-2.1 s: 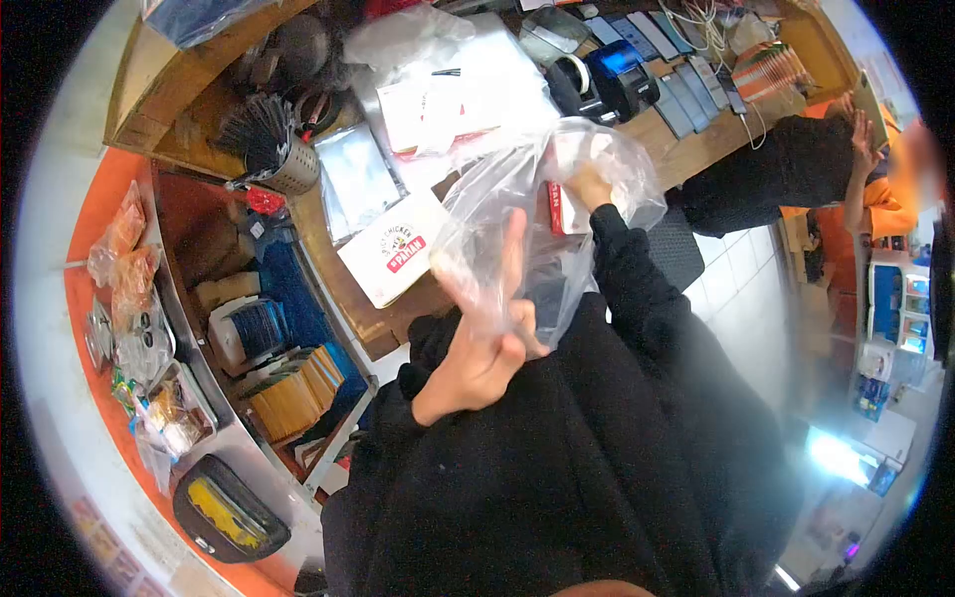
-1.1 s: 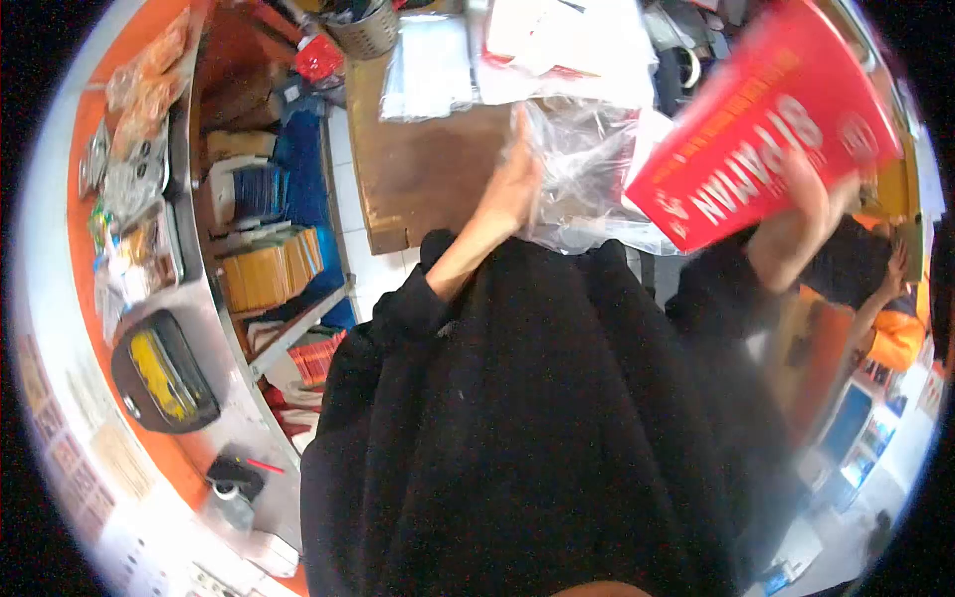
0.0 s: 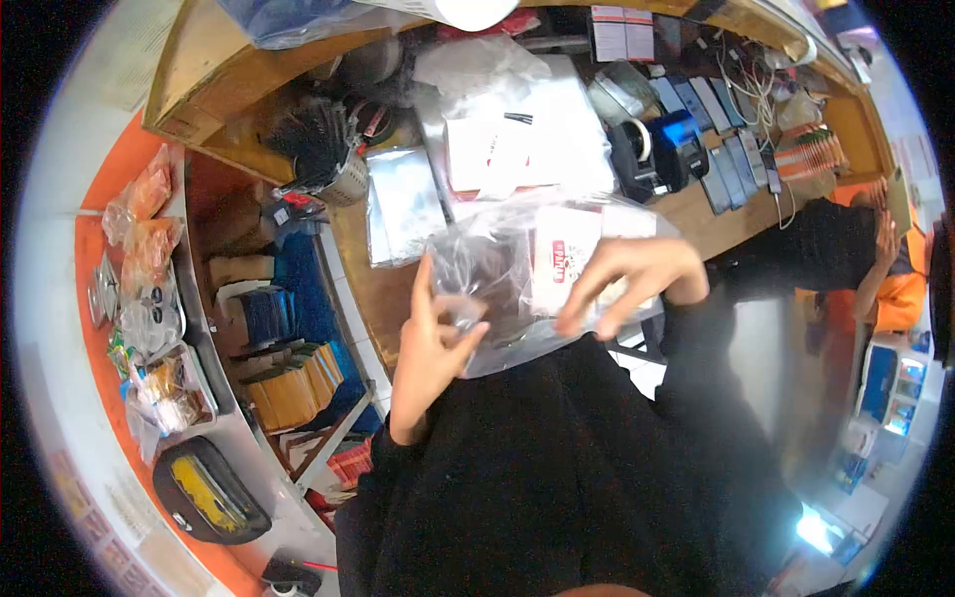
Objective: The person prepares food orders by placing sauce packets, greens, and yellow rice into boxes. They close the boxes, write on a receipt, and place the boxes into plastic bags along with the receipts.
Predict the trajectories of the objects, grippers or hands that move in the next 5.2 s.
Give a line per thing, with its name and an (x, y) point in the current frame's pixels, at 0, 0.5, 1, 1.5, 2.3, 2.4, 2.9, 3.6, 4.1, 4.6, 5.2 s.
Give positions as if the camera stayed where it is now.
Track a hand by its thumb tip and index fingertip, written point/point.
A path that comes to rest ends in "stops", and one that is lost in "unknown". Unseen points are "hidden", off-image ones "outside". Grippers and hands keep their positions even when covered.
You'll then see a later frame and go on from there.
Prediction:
clear plastic carrier bag: (530, 276) (515, 286) (597, 242) (589, 278) (570, 276) stops
red and white food box: (492, 152) (495, 137) (582, 248) stops
bundle of thin plastic gloves: (477, 67) (477, 67) (477, 67) (477, 67) (467, 179) (470, 172) (482, 144) (417, 175) (520, 229) (473, 208) (491, 170)
clear plastic glove: hidden hidden hidden hidden hidden hidden hidden (558, 115) (563, 76) (595, 75) (536, 124)
left hand: (486, 326)/(424, 256) (466, 369)/(461, 337) (589, 315)/(540, 192) (503, 406)/(512, 317) (452, 91)/(454, 87) (446, 93)/(446, 89) (455, 114)/(446, 111) (385, 147)/(374, 141) (528, 198)/(523, 147) (454, 145)/(474, 102) (469, 122)/(448, 120)
right hand: (591, 314)/(559, 291) (524, 176)/(477, 107) (592, 307)/(633, 249) (740, 275)/(727, 228) (478, 69)/(483, 60) (485, 75)/(491, 70) (526, 88)/(528, 102) (579, 68)/(606, 82) (580, 39)/(556, 17) (615, 43)/(587, 21) (517, 117)/(520, 107)

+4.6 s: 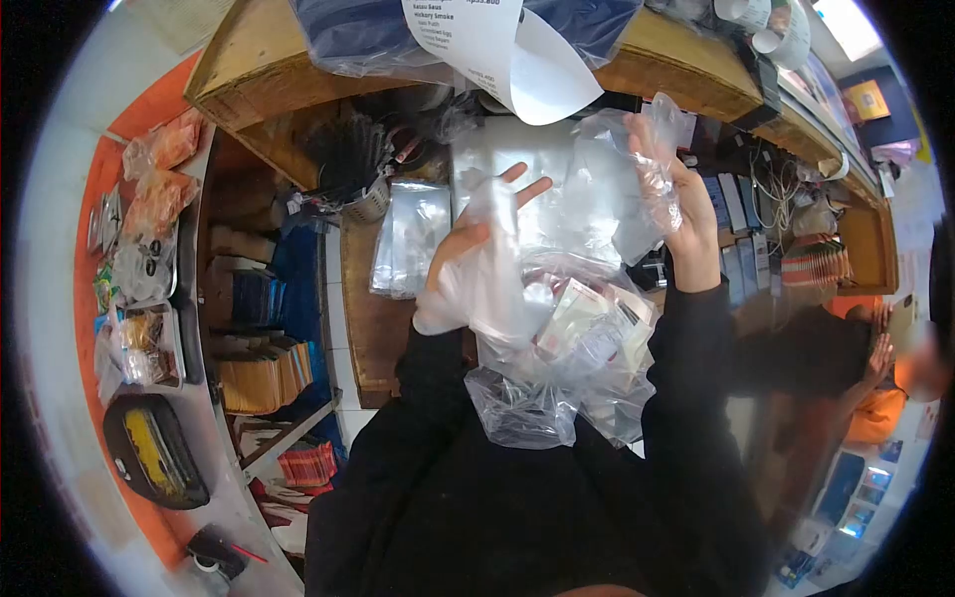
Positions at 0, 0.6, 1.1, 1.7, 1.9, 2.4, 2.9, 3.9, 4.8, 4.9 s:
clear plastic carrier bag: (564, 363) (564, 363) (564, 363) (621, 404) (633, 419) (656, 461) (668, 470) (567, 377) (648, 333) (650, 330)
bundle of thin plastic gloves: (485, 276) (511, 243) (475, 195) (476, 188) stops
clear plastic glove: (634, 172) (566, 214) (634, 186) (735, 333) (767, 390) (623, 306) hidden hidden hidden hidden
left hand: (484, 216)/(513, 174) (504, 196)/(483, 184) (430, 171)/(423, 165) (490, 365)/(487, 354) (513, 347)/(507, 325) (576, 436)/(577, 389) (630, 460)/(645, 410) (571, 378)/(557, 336) (615, 359)/(605, 344) (616, 356)/(605, 341)
right hand: (662, 146)/(642, 114) (550, 203)/(556, 192) (689, 166)/(683, 160) (768, 335)/(780, 301) (796, 385)/(803, 354) (606, 277)/(597, 269) (716, 486)/(729, 475) (544, 378)/(547, 353) (686, 180)/(690, 145) (687, 178)/(692, 144)

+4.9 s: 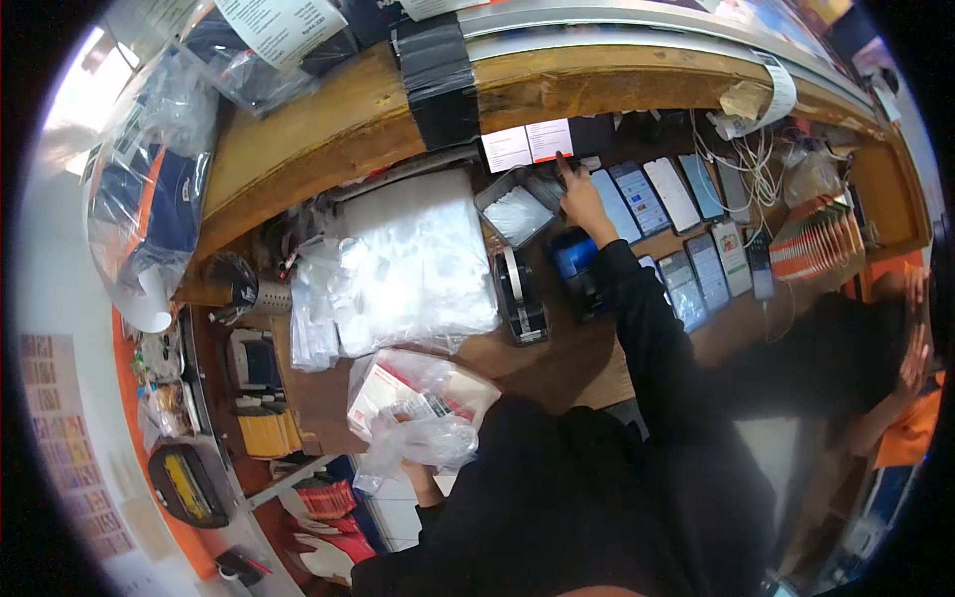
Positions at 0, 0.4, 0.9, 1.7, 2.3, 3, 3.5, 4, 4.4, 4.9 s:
left hand: (427, 430)/(410, 415) (424, 426)/(406, 415) (421, 426)/(403, 415) (429, 432)/(411, 424) (436, 433)/(418, 427) (384, 422)/(387, 418) (375, 424)/(385, 416) (379, 409)/(378, 401) (394, 426)/(370, 428) (396, 411)/(392, 412)
right hand: (569, 191)/(560, 148) (568, 176)/(554, 144) (557, 150)/(544, 121) (542, 169)/(517, 159) (541, 172)/(521, 161) (518, 223)/(515, 217) (511, 194)/(504, 184) (434, 429)/(427, 419) (416, 407)/(412, 405) (426, 431)/(415, 432)

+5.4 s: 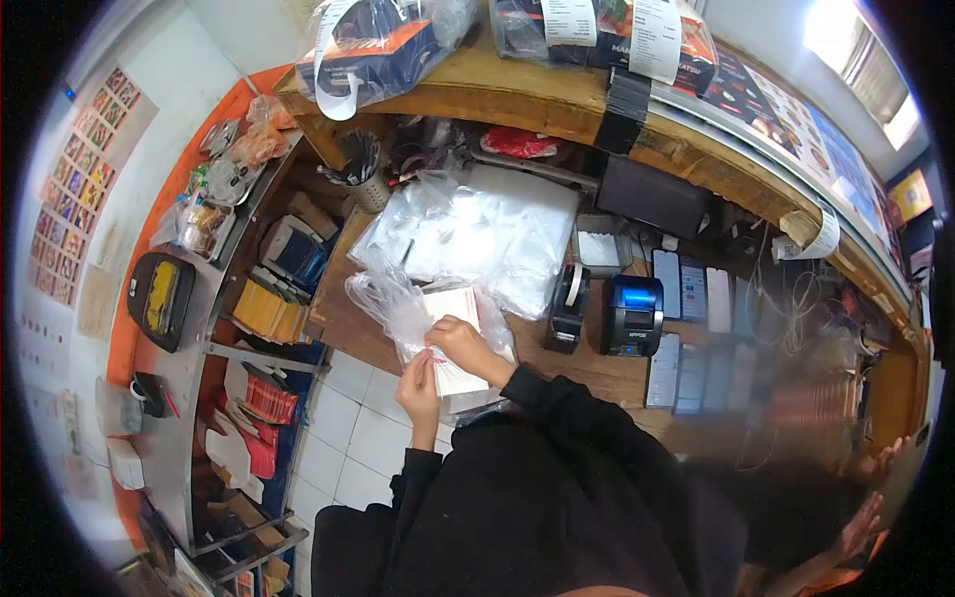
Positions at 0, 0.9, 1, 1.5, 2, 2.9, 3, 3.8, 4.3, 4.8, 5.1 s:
clear plastic carrier bag: (440, 331) (444, 340) (447, 338) (452, 341) (461, 342) (445, 338) (445, 338) (445, 338) (445, 340) (465, 352) (469, 357)
red and white food box: (454, 328) (454, 328) (454, 328) (454, 328) (454, 328) (454, 328) (454, 328) (454, 328) (454, 328) (467, 345) (481, 347)
printed paper receipt: (824, 234) (824, 234) (824, 234) (824, 234) (823, 241) (559, 358) (561, 359) (550, 384) (475, 382) (470, 379) (482, 386)
left hand: (425, 355)/(421, 352) (436, 337)/(435, 336) (436, 337)/(436, 336) (441, 349)/(436, 345) (519, 365)/(516, 359) (551, 354)/(558, 354) (552, 357)/(560, 356) (548, 399)/(553, 391) (456, 389)/(445, 372) (450, 340)/(428, 314) (467, 347)/(470, 332)
right hand: (436, 342)/(432, 337) (445, 334)/(443, 330) (445, 336)/(445, 332) (478, 340)/(477, 337) (805, 243)/(814, 253) (578, 343)/(575, 349) (566, 374)/(563, 382) (564, 351)/(566, 352) (507, 359)/(505, 348) (510, 371)/(517, 356) (540, 385)/(524, 360)

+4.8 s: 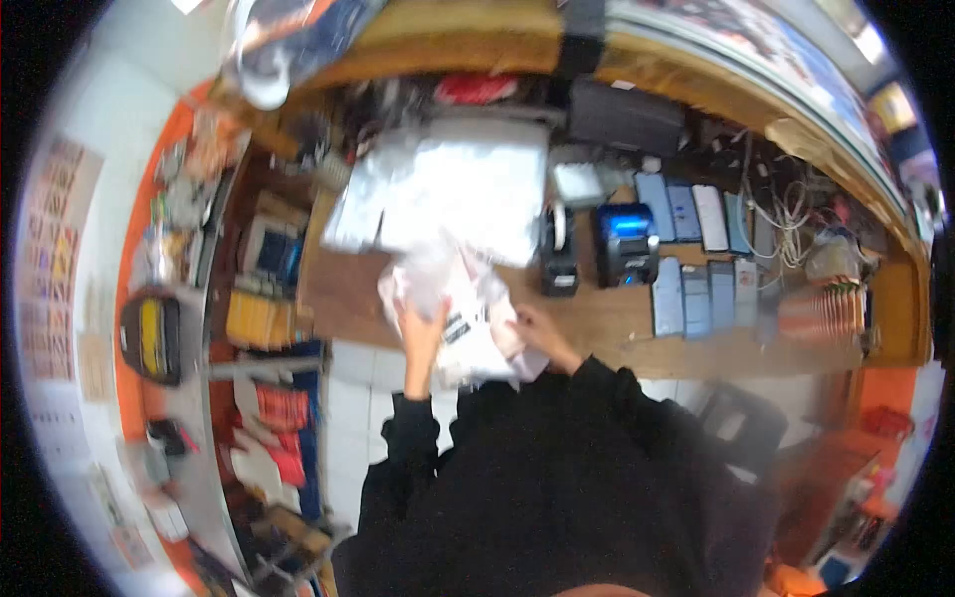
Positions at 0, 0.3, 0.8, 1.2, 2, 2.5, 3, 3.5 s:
clear plastic carrier bag: (460, 313) (465, 318) (807, 35) (815, 46) (817, 21) stops
red and white food box: (460, 306) (474, 306) (817, 30) (811, 44) (812, 20) stops
printed paper receipt: (470, 340) (483, 348) (836, 84) (821, 61) (840, 50) stops
large bagged orange and navy box: (291, 33) (291, 33) (291, 33) (291, 33) (291, 33) (291, 33) (291, 33) outside
left hand: (441, 305)/(413, 282) (460, 310)/(459, 293) unknown
right hand: (509, 324)/(514, 306) (544, 335)/(522, 311) (743, 409)/(712, 353) (723, 372)/(702, 344) outside outside (777, 5)/(786, 10) (769, 250)/(790, 239)

